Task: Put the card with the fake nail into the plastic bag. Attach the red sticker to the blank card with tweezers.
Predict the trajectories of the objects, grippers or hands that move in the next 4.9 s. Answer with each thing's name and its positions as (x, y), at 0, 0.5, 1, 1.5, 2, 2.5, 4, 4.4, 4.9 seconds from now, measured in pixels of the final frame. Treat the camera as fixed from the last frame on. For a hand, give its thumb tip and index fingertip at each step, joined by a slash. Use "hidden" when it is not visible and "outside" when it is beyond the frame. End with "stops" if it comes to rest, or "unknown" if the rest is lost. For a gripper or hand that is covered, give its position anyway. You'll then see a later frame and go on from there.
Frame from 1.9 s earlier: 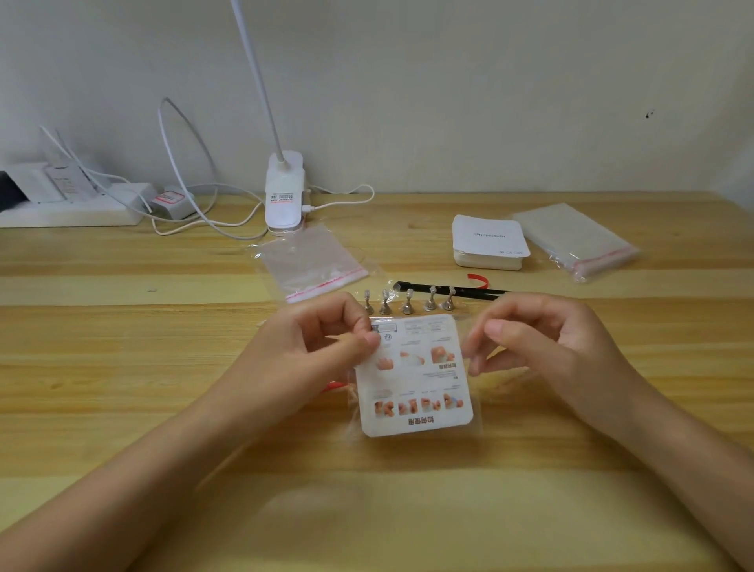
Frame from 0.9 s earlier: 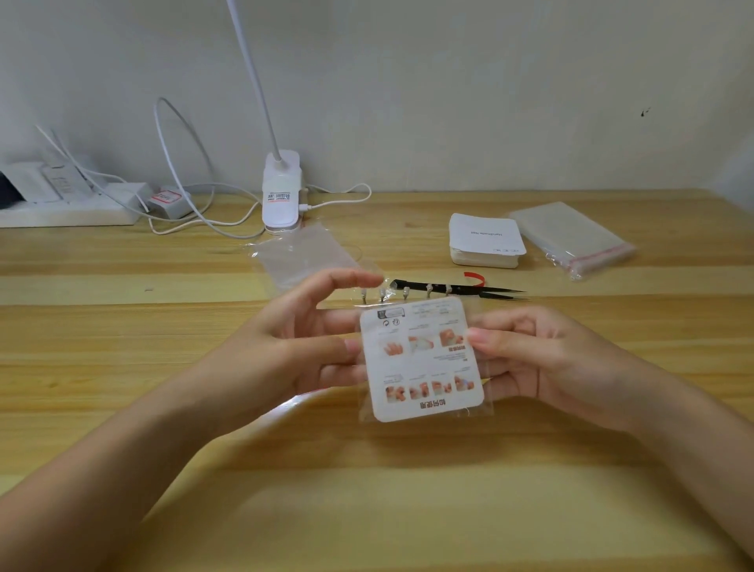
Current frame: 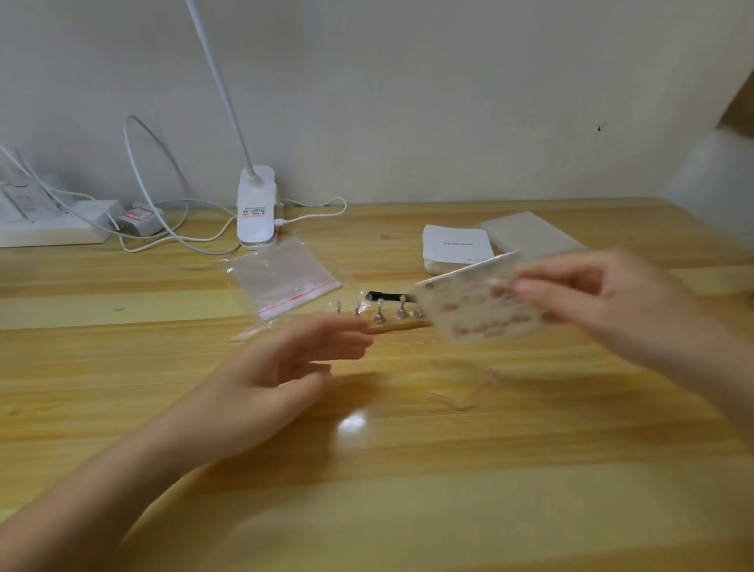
fake nail card in clear bag: (483, 300) (705, 319) (716, 290) stops
wooden nail stand with metal pegs: (381, 322) (381, 322) (381, 322) (377, 324) (535, 318) (669, 331) hidden (691, 319) (691, 319)
thin pack of clear plastic bags: (282, 278) (282, 278) (282, 278) (282, 278) (333, 297) (284, 277) stops
white Handmade Nail card: (457, 244) (457, 244) (457, 244) (457, 244) (457, 244) (457, 244) (454, 239) (433, 227) (411, 360)
left hand: (328, 376)/(373, 329) (330, 382)/(357, 378) (307, 371)/(347, 371) (294, 354)/(334, 348) (292, 348)/(320, 334) (280, 304)/(293, 300) (295, 349)/(317, 338) (297, 340)/(324, 323) (381, 333)/(389, 314)
right hand: (501, 282)/(500, 286) (723, 350)/(687, 321) (470, 400)/(453, 398) (375, 332)/(373, 305) (527, 346)/(535, 333) (653, 364)/(674, 354) (463, 209)/(471, 226) (452, 221)/(452, 227) (437, 340)/(435, 332)

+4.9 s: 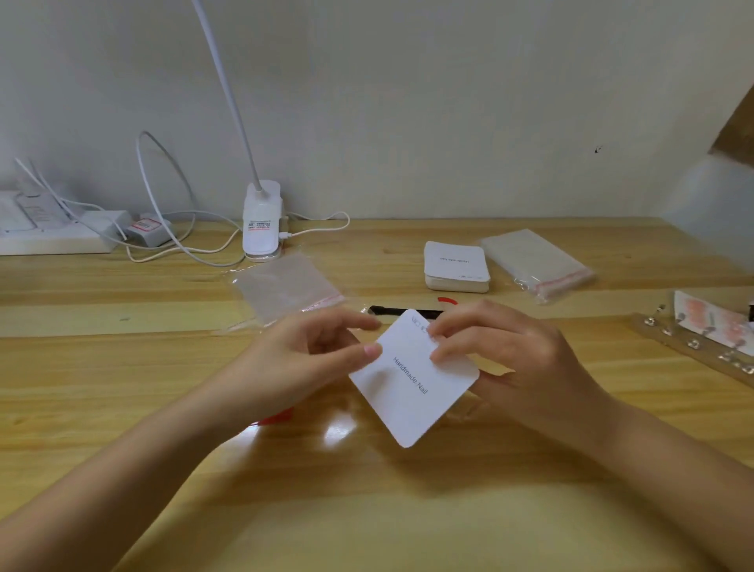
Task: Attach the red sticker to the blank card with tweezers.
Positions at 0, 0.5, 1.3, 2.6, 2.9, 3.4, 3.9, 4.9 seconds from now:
white Handmade Nail card: (412, 377) (383, 364) (391, 387) (405, 391) stops
black tweezers: (424, 313) (424, 313) (424, 313) (416, 313) (418, 249) (392, 341) (378, 414) (380, 428)
clear backing sheet with red stickers: (270, 419) (270, 419) (270, 419) (313, 381) stops
left hand: (383, 350)/(391, 331) (354, 366)/(350, 369) (368, 384)/(387, 368) (271, 382)/(288, 367) (275, 390)/(291, 372) (278, 385)/(290, 358) stops
right hand: (437, 357)/(436, 349) (455, 407)/(458, 382) (414, 401)/(408, 401) (423, 305)/(415, 309) (413, 259)/(419, 255) (312, 347)/(322, 345) (308, 398)/(316, 399) (329, 381)/(336, 398)

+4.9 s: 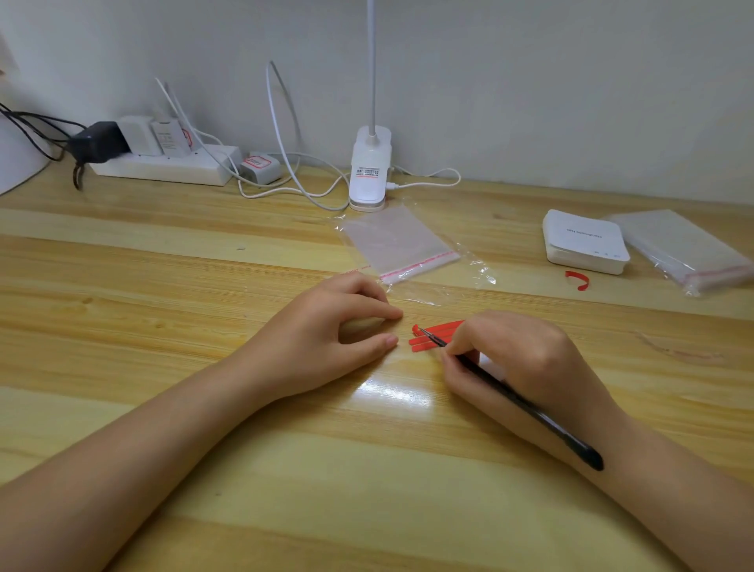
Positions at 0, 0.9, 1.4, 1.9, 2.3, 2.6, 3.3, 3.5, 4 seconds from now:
black tweezers: (514, 397) (614, 314) (709, 289) outside outside outside outside outside (740, 320)
red sticker strip: (436, 329) (454, 298) (533, 266) (535, 298) (540, 308) (545, 306) (580, 316) (578, 320) (564, 312)
clear backing sheet with red stickers: (418, 344) (421, 336) (417, 347) (442, 346) stops
left hand: (396, 335)/(407, 309) (396, 336)/(412, 321) (391, 339)/(386, 332) (570, 275)/(551, 274) (572, 281)/(575, 285) (568, 284)/(576, 289) (584, 281)/(609, 274) (580, 281)/(604, 274) (553, 296)/(548, 297)
right hand: (456, 339)/(462, 358) (509, 285)/(527, 294) (579, 252)/(619, 261) (606, 285)/(633, 297) (598, 304)/(631, 318) (617, 297)/(652, 304) (627, 303)/(653, 310) (625, 308)/(655, 310) (597, 300)/(647, 295)

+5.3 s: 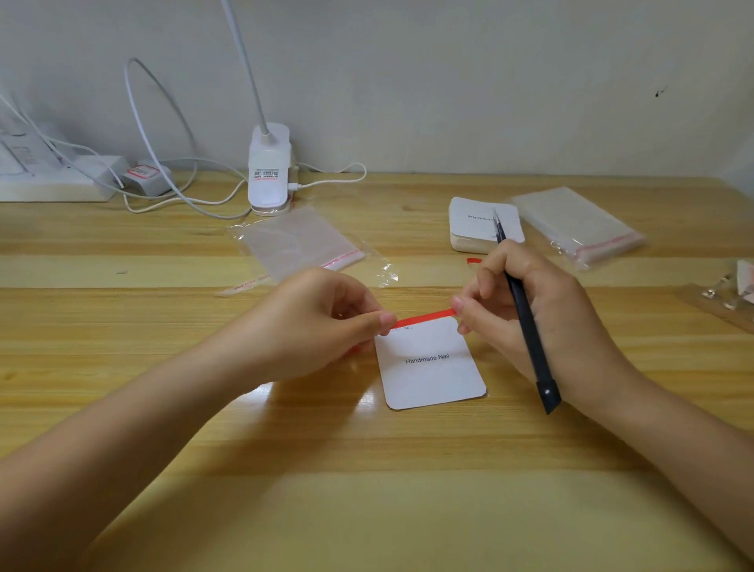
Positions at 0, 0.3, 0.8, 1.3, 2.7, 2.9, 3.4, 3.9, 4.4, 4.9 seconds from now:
black tweezers: (525, 318) (507, 327) (506, 335) (497, 337) (479, 342) (479, 341) (495, 337) (479, 380) (486, 381) (466, 405)
red sticker strip: (424, 318) (421, 331) (422, 337) (423, 340) (420, 341) (420, 341) (423, 340) (409, 342) (419, 341) (397, 343)
left hand: (399, 314)/(383, 341) (399, 323)/(378, 345) (404, 328)/(378, 350) (403, 328)/(385, 347) (397, 334)/(384, 351) (396, 334)/(381, 350) (401, 333)/(371, 347) (398, 338)/(414, 339) (392, 354)/(375, 371) (388, 353)/(367, 370)
right hand: (447, 299)/(485, 299) (443, 317)/(469, 315) (444, 323)/(468, 322) (442, 328)/(460, 328) (459, 332)/(457, 332) (458, 336)/(456, 332) (472, 335)/(467, 330) (442, 355)/(423, 344) (476, 356)/(478, 356) (444, 364)/(418, 355)

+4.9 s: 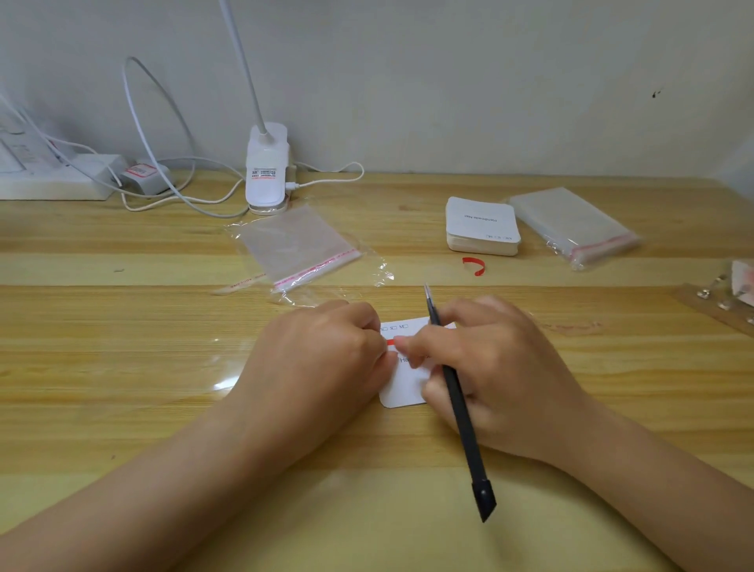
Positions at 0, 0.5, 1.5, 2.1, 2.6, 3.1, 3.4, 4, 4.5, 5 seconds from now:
black tweezers: (459, 403) (486, 371) (387, 333) (280, 344) (303, 331) (295, 333) (349, 298) (487, 271) (498, 308) (492, 312)
red sticker strip: (392, 342) (414, 337) stops
red sticker strip: (309, 352) (309, 352) (309, 352) (297, 348) (288, 345) (309, 328) (321, 318) (422, 290) (453, 322) (467, 315)
clear backing sheet with red stickers: (296, 360) (296, 360) (296, 360) (296, 360) (296, 360) (296, 360) (298, 350) (292, 399) stops
left hand: (383, 351)/(362, 368) (382, 354)/(361, 371) (276, 338)/(288, 333) (267, 342)/(274, 337) (271, 344)/(283, 335) (269, 346)/(279, 333) (270, 344)/(283, 339) (322, 308)/(342, 309) (444, 294)/(454, 299) (443, 301)/(444, 308)
right hand: (437, 362)/(413, 354) (464, 346)/(466, 346) (343, 339)/(364, 331) (272, 344)/(269, 337) (288, 337)/(293, 320) (284, 335)/(280, 324) (331, 303)/(333, 286) (422, 263)/(461, 253) (433, 294)/(481, 286) (419, 307)/(460, 307)

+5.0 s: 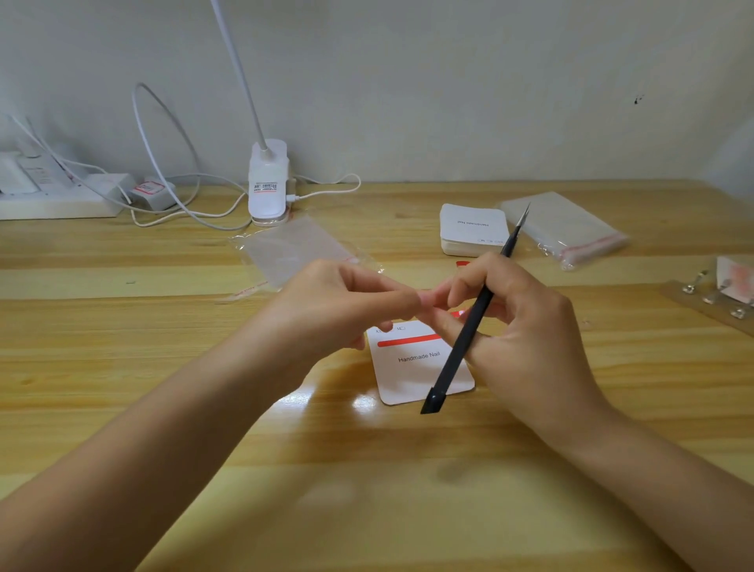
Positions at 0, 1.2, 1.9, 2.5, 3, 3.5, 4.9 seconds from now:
black tweezers: (478, 309) (510, 334) (480, 359) (476, 361) stops
red sticker strip: (457, 314) (423, 333) (422, 372) (424, 372) (425, 372) (425, 372) (417, 375)
left hand: (434, 301)/(436, 308) (393, 337)/(393, 355) (391, 374)/(380, 390) (390, 373)/(380, 382) (396, 371)/(382, 382) (396, 369)/(382, 380) (391, 391)/(369, 401)
right hand: (412, 307)/(448, 305) (445, 324)/(483, 317) (438, 364)/(461, 355) (439, 365)/(462, 357) (437, 368)/(459, 359) (436, 368)/(458, 362) (439, 369)/(460, 366)

